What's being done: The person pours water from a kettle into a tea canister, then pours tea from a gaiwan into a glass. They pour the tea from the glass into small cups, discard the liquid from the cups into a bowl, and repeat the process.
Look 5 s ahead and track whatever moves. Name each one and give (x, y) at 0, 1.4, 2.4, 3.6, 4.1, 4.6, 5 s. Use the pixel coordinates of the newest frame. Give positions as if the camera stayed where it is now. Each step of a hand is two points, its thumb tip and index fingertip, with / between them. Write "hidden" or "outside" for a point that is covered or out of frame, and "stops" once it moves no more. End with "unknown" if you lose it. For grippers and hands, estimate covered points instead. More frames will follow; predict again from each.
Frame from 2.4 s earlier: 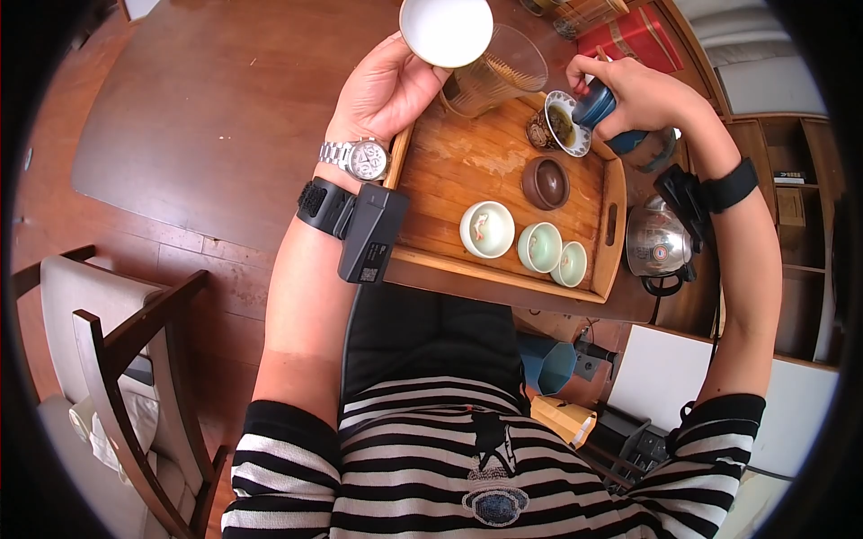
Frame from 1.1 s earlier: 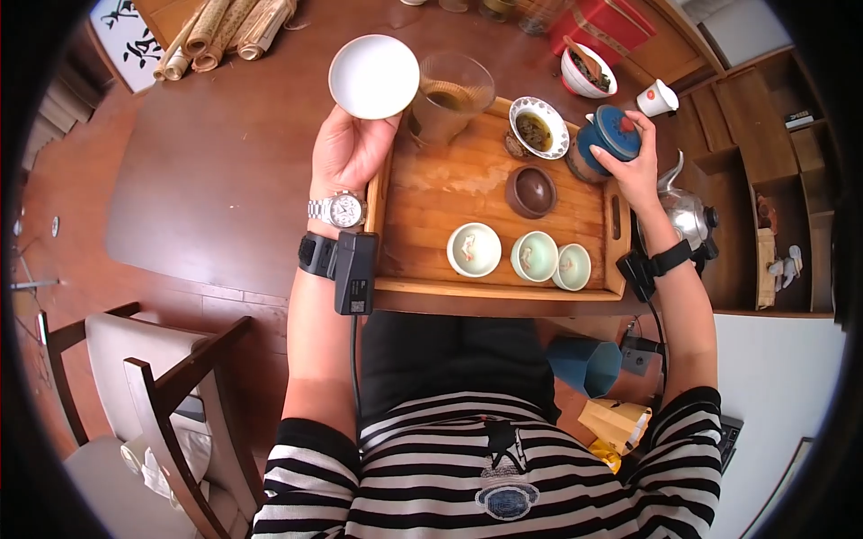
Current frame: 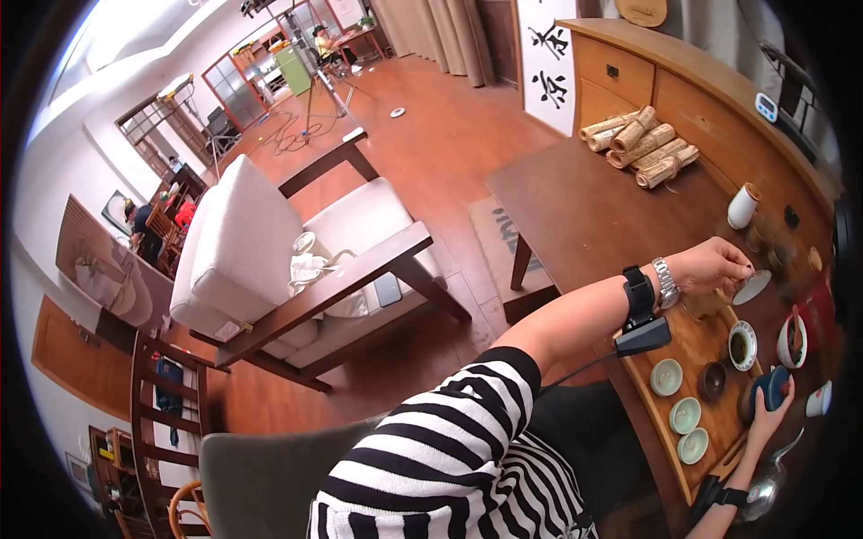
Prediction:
blue lidded teapot: (767, 393) (772, 392) (748, 364) stops
gaiwan lid with red knob: (751, 286) (744, 345) stops
left hand: (746, 270)/(749, 274) (743, 346)/(748, 335) (717, 248)/(713, 257) (708, 247)/(710, 265) unknown
right hand: (765, 391)/(788, 375) (758, 387)/(789, 375) (746, 350)/(758, 338) (740, 341)/(752, 337) (723, 355)/(751, 340) stops

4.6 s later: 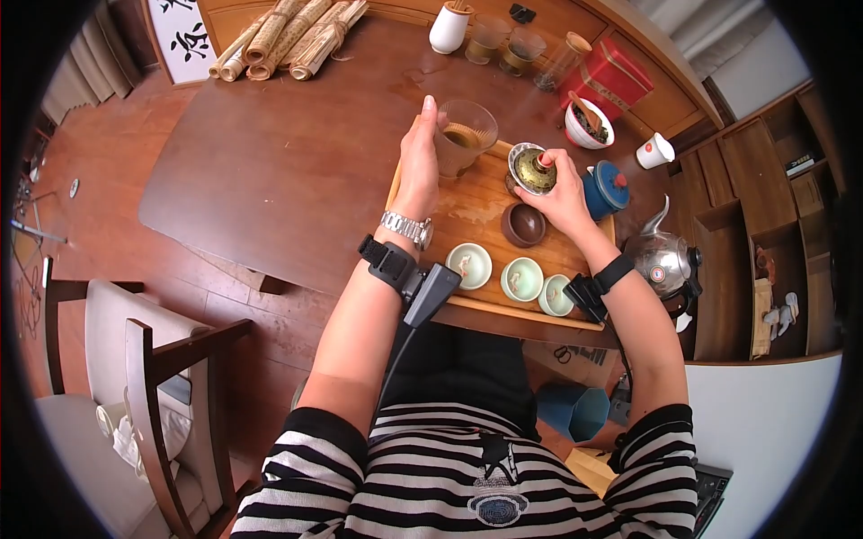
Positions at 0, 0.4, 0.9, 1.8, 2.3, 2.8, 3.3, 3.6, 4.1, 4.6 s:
gaiwan lid with red knob: (537, 168) (542, 165) (544, 130) (522, 115) (514, 116) (501, 120) hidden hidden hidden (502, 115)
patterned gaiwan bowl: (530, 172) (535, 168) (538, 135) (513, 119) (504, 120) (493, 120) (476, 102) (473, 99) (475, 99) (495, 116)
right hand: (520, 189)/(544, 161) (526, 186)/(550, 156) (530, 156)/(552, 117) (522, 138)/(514, 92) (522, 138)/(495, 95) (511, 122)/(464, 97) (487, 118)/(452, 110) (479, 119)/(451, 110) (481, 117)/(454, 109) (509, 126)/(478, 94)

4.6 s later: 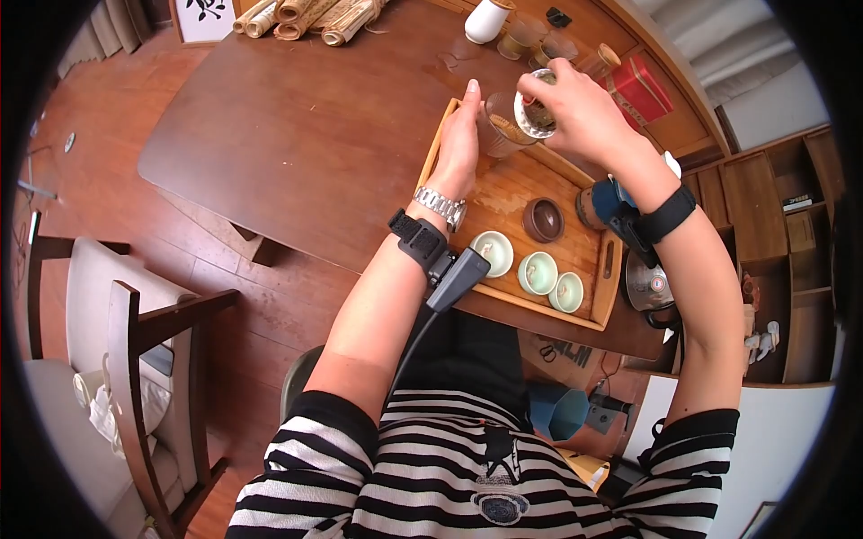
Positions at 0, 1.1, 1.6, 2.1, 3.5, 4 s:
gaiwan lid with red knob: (539, 112) (561, 159) (568, 167) stops
patterned gaiwan bowl: (534, 112) (556, 162) (563, 174) stops
pale green teacup: (537, 272) (537, 272) (537, 272) (537, 272) (600, 281) (621, 285)
pale green teacup: (566, 291) (566, 291) (566, 291) (569, 291) hidden (589, 277)
left hand: (471, 81)/(499, 107) (471, 84)/(493, 107) (475, 83)/(494, 109) (525, 122)/(496, 104) (518, 156)/(493, 112) (520, 155)/(494, 112)
right hand: (550, 124)/(527, 88) (544, 173)/(575, 152) (566, 203)/(587, 168) (563, 305)/(593, 263) (554, 279)/(595, 244) (577, 284)/(594, 251)

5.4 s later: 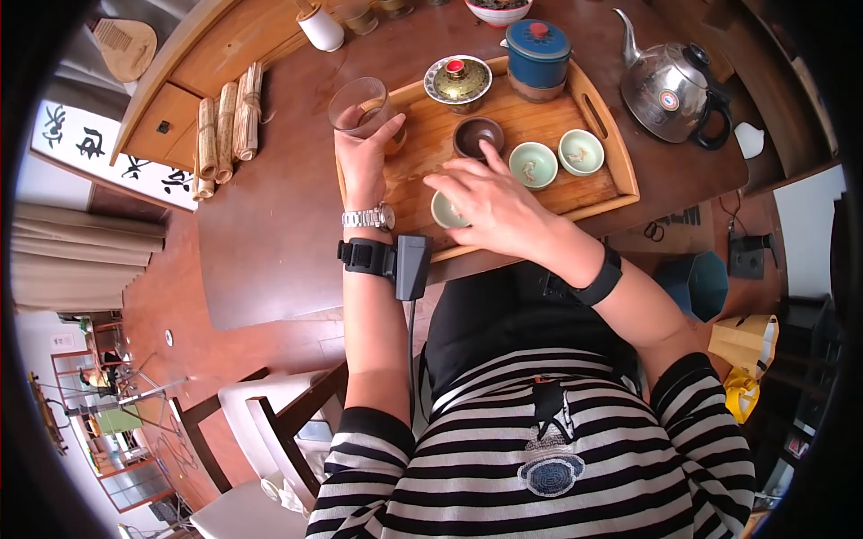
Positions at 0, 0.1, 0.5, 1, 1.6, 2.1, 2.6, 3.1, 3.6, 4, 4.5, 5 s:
ribbed glass pitcher: (364, 113) (365, 113) (365, 113) (365, 112) (365, 114) (365, 113) (365, 113) (356, 110) (403, 157) (421, 158) (431, 164) (434, 164)
brown clay cup: (477, 136) (477, 136) (477, 136) (469, 137) (496, 124) (512, 114) stops
pale green teacup: (450, 209) (461, 201) (472, 191) (476, 185) stops
left hand: (399, 117)/(360, 104) (399, 117)/(360, 104) (401, 117)/(361, 104) (401, 118)/(360, 106) (401, 119)/(361, 104) (401, 118)/(361, 105) (400, 118)/(362, 105) (389, 120)/(353, 106) (416, 188)/(390, 140) (419, 191)/(400, 135) (423, 194)/(414, 138) (422, 192)/(417, 137)
right hand: (455, 229)/(433, 179) (463, 222)/(444, 171) (475, 211)/(457, 163) (461, 159)/(485, 113) (488, 141)/(510, 102) (475, 190)/(480, 138) (495, 183)/(499, 137) (610, 122)/(621, 104) (604, 122)/(615, 106) (602, 123)/(615, 110) stops

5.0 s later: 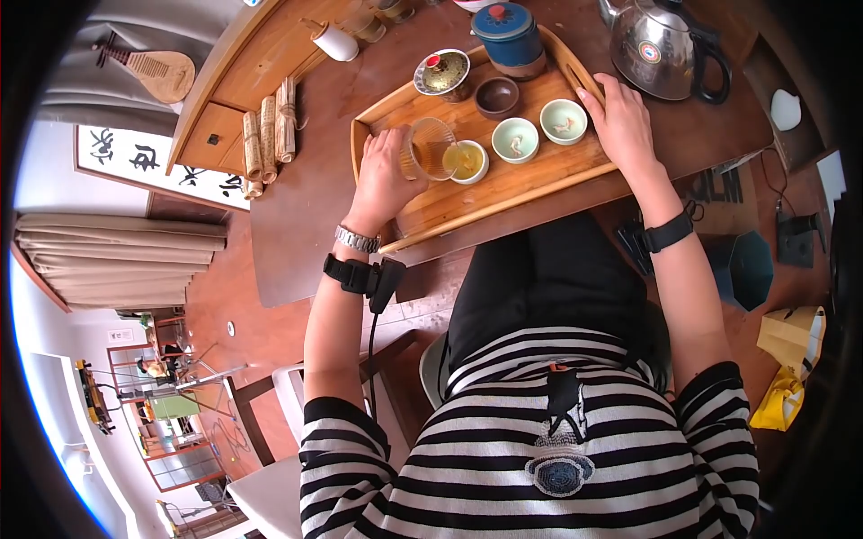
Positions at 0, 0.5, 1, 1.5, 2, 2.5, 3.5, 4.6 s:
ribbed glass pitcher: (427, 150) (425, 139) (448, 119) (472, 120) (474, 122) (475, 120) (519, 104) (542, 111)
left hand: (419, 175)/(408, 128) (429, 171)/(411, 124) (451, 149)/(434, 104) (462, 145)/(458, 91) (465, 146)/(465, 95) (465, 147)/(464, 94) (510, 131)/(509, 83) (516, 108)/(548, 73)

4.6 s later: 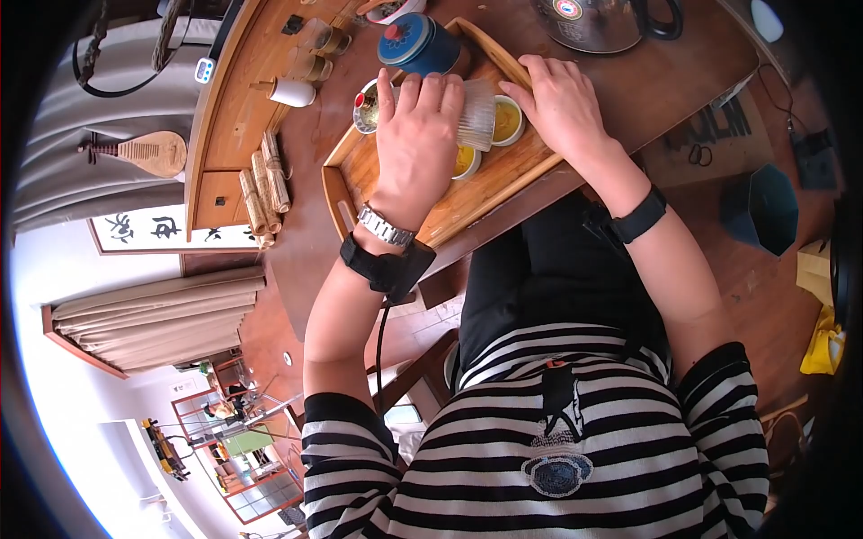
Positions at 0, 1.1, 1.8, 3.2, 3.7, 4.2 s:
ribbed glass pitcher: (471, 116) (328, 171) (336, 158) stops
left hand: (438, 126)/(453, 79) (339, 175)/(318, 161) (349, 160)/(326, 151) (324, 189)/(324, 193) (353, 181)/(336, 197) (346, 188)/(349, 196)
right hand: (506, 84)/(527, 63) (508, 82)/(528, 58) (513, 77)/(535, 54) (513, 74)/(538, 53) (511, 73)/(530, 53) (487, 119)/(480, 78)

